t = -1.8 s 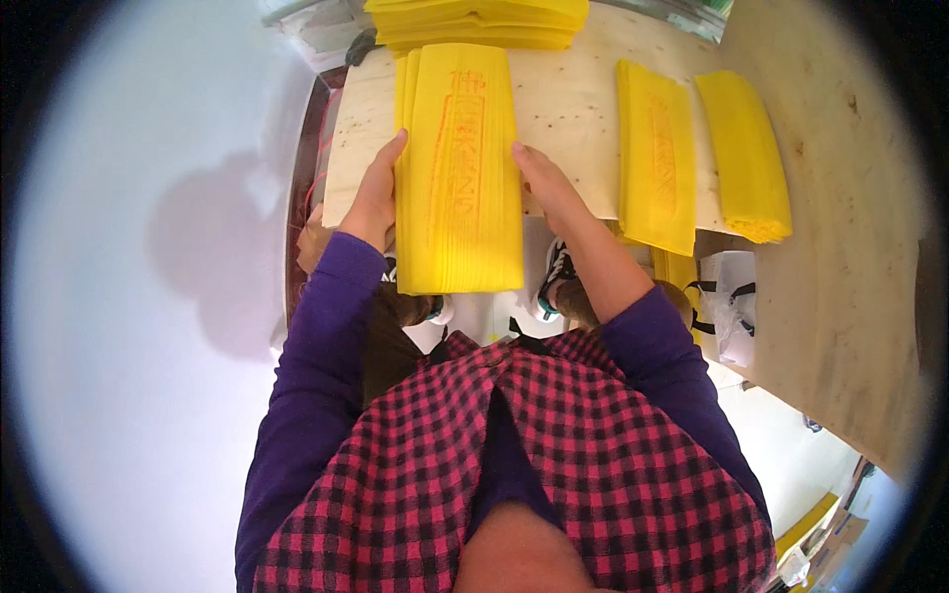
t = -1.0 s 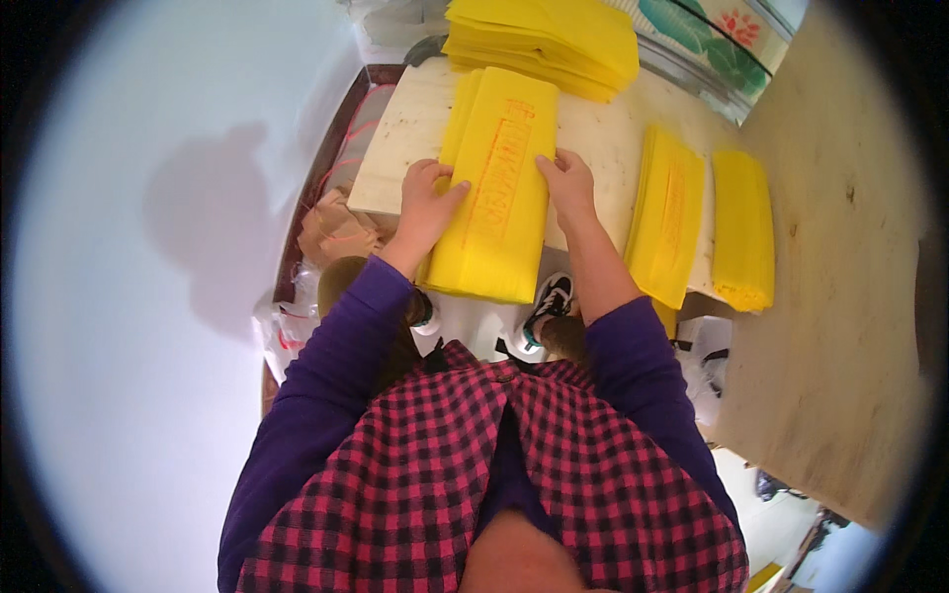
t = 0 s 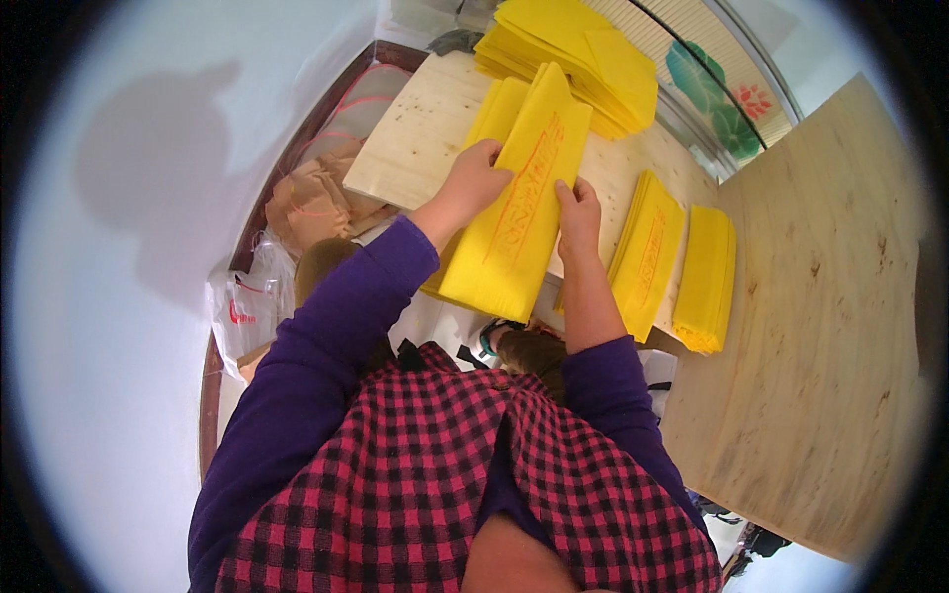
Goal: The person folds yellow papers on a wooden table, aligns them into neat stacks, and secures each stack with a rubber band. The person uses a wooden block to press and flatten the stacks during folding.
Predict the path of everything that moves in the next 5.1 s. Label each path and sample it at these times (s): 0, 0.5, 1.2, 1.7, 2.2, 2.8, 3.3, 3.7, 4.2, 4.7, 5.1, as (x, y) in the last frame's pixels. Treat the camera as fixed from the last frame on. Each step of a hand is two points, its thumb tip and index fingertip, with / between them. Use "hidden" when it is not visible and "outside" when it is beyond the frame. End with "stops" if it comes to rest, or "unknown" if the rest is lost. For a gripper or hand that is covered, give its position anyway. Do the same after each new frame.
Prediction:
thick stack of folded yellow papers with red print: (519, 193) (505, 194) (507, 188) (496, 191) (490, 195) (486, 212) (492, 208) (494, 203) (505, 198) (497, 193) (499, 193)
left hand: (512, 172)/(509, 156) (493, 175)/(483, 156) (494, 166)/(489, 139) (476, 168)/(466, 133) (469, 165)/(466, 135) (429, 194)/(431, 179) (416, 216)/(429, 214) (415, 219)/(428, 216) (423, 223)/(435, 221) stops
right hand: (558, 180)/(561, 175) (540, 187)/(551, 176) (539, 190)/(557, 174) (529, 197)/(550, 180) (516, 210)/(543, 189) (530, 256)/(531, 243) (515, 305)/(517, 288) (504, 293)/(499, 287) (501, 271)/(504, 261) (500, 244)/(502, 238) (481, 236)/(483, 228)

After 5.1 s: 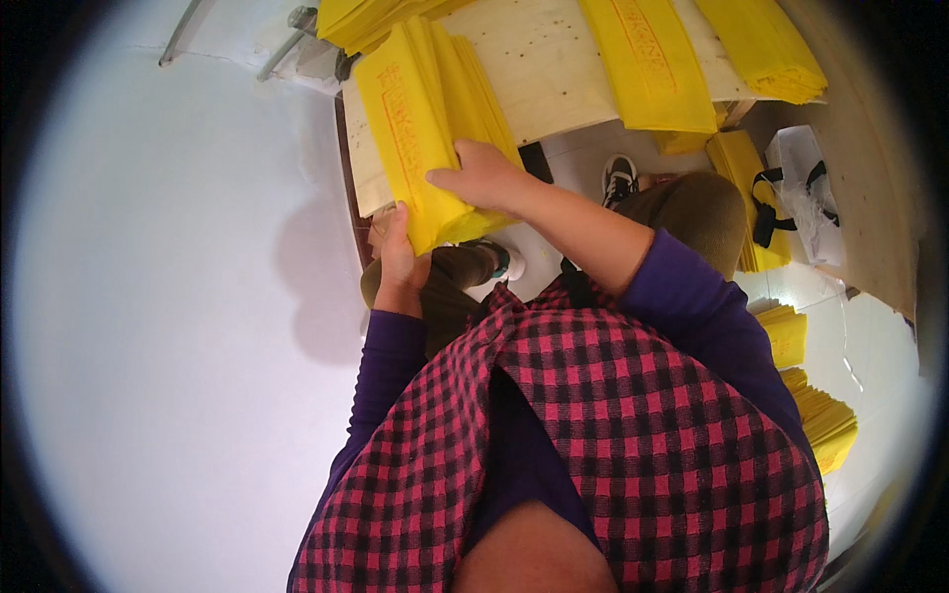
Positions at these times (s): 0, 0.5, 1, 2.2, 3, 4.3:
thick stack of folded yellow papers with red print: (430, 130) (430, 133) (433, 137) (436, 139) (452, 138) (478, 138)
left hand: (400, 203)/(423, 188) (375, 210)/(414, 190) (381, 206)/(423, 186) (384, 192)/(427, 175) (361, 116)/(398, 94) (422, 212)/(457, 202)
right hand: (433, 178)/(451, 163) (448, 169)/(447, 149) (478, 179)/(476, 152) (473, 183)/(497, 137) (427, 44)/(443, 38) (567, 139)/(553, 150)

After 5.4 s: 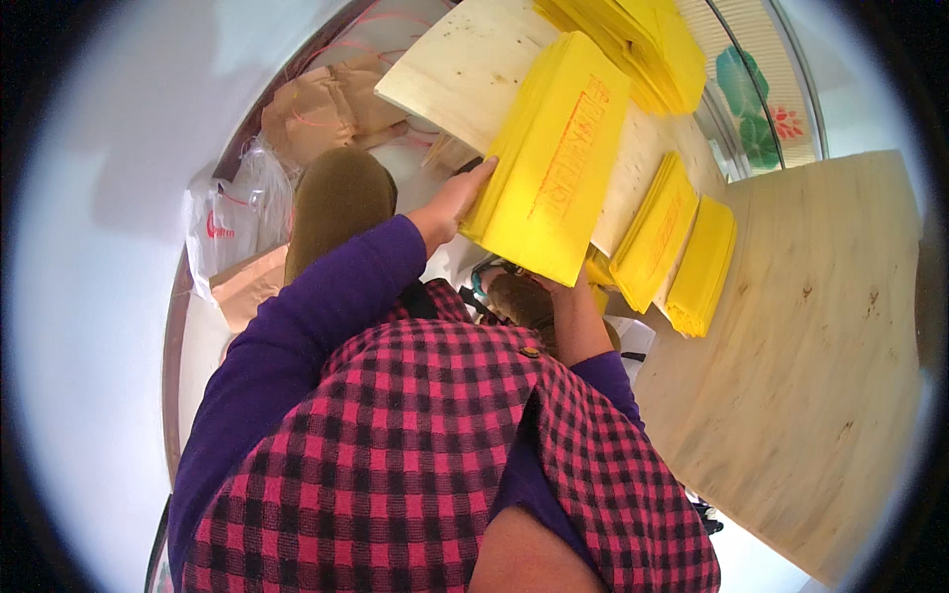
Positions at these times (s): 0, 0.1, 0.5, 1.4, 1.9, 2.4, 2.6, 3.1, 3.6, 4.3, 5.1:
thick stack of folded yellow papers with red print: (555, 156) (552, 154) (544, 146) (531, 147) (521, 149) (533, 149) (576, 136) (612, 108) (607, 108) (608, 153) (539, 144)
left hand: (491, 158)/(511, 179) (491, 158)/(511, 178) (481, 160)/(501, 171) (495, 85)/(473, 94) (542, 86)/(524, 97) (558, 100)/(551, 106) (605, 82)/(598, 78) (625, 64)/(621, 46) (635, 81)/(630, 54) (710, 62)/(686, 54) (569, 86)/(549, 100)
right hand: (563, 222)/(544, 208) (562, 223)/(544, 210) (538, 232)/(519, 222) (603, 204)/(575, 196) (588, 122)/(557, 136) (603, 125)/(568, 127) (657, 120)/(630, 113) (667, 110)/(693, 96) (654, 113)/(670, 97) (744, 97)/(709, 62) (621, 121)/(583, 125)

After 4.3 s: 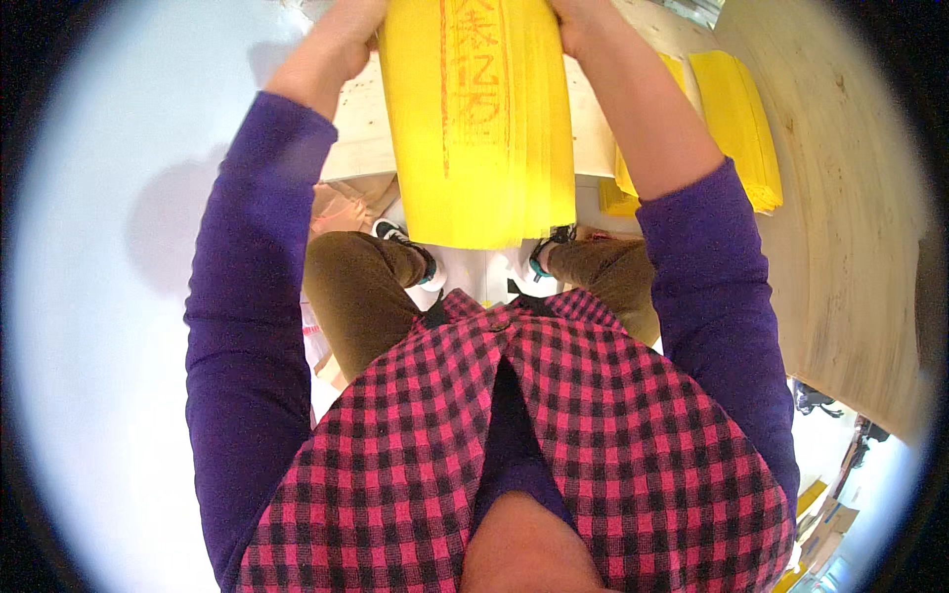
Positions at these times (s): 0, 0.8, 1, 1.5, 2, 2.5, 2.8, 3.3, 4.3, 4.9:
thick stack of folded yellow papers with red print: (479, 96) (476, 123) (472, 122) (452, 134) (455, 122) (462, 116) (471, 120) (487, 110) (523, 163) (503, 168)
left hand: outside (444, 65)/(454, 84) (421, 80)/(428, 97) (383, 182)/(411, 184) (410, 189)/(433, 188) (409, 180)/(441, 182) (407, 167)/(448, 171) (456, 168)/(474, 167) (533, 276)/(499, 243) (407, 265)/(408, 238)
right hand: outside (514, 52)/(500, 79) (540, 68)/(531, 90) (552, 188)/(527, 194) (517, 180)/(490, 190) (521, 174)/(491, 179) (538, 165)/(508, 174) (551, 149)/(529, 160) (636, 180)/(630, 161) (511, 204)/(502, 152)

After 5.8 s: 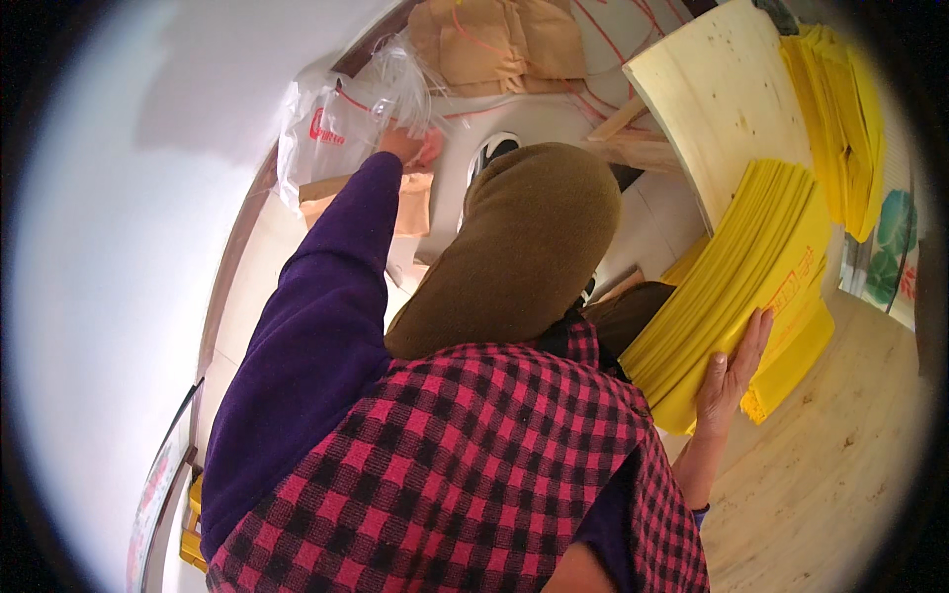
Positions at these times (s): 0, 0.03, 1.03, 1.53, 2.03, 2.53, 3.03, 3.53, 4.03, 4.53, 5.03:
translucent plastic tying strip: hidden hidden hidden (486, 391) (689, 303) (837, 373) (767, 452) hidden hidden hidden (671, 212)
bunch of translucent plastic strips: (403, 86) (404, 85) (373, 144) (438, 209) (463, 145) (428, 100) stops
left hand: (420, 138)/(417, 131) (419, 141)/(417, 134) (341, 136)/(351, 116) (523, 431)/(524, 398) (491, 261)/(500, 243) (475, 49)/outside (653, 207)/(662, 191) (637, 227)/(635, 224) (659, 258)/(654, 256) (674, 233)/(672, 235) (665, 193)/(666, 195)
right hand: (723, 347)/(761, 310) (723, 347)/(761, 310) (720, 401)/(756, 358) (522, 384)/(513, 371) (762, 447)/(711, 451) (838, 535)/(827, 535) (799, 547)/(794, 542) (689, 341)/(681, 342) (682, 282)/(681, 282) (687, 284)/(684, 280) (723, 335)/(721, 330)

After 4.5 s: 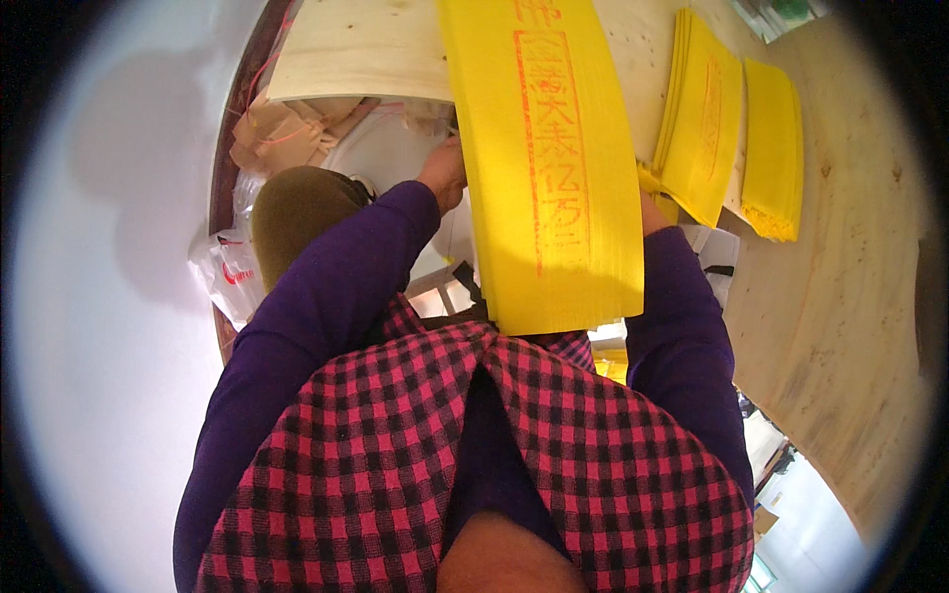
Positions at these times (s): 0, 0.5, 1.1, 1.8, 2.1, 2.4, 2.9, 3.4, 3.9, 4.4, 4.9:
translucent plastic tying strip: hidden (446, 125) (443, 117) (497, 88) (485, 108) (479, 107) (484, 95) (496, 99) stops
left hand: (481, 136)/(493, 137) (428, 118)/(436, 117) (431, 102)/(443, 97) (462, 103)/(469, 95) (471, 104)/(477, 96) (471, 106)/(480, 98) (472, 109)/(482, 96) (470, 104)/(480, 102) (483, 109)/(485, 107) stops
right hand: (570, 164)/(574, 163) (631, 176)/(631, 174) (665, 68)/(635, 59) (531, 92)/(532, 87) (498, 114)/(494, 106) (494, 112)/(493, 105) (488, 104)/(491, 98) (499, 85)/(506, 92) (498, 113)/(515, 109) (501, 105)/(509, 92) (501, 96)/(502, 85)

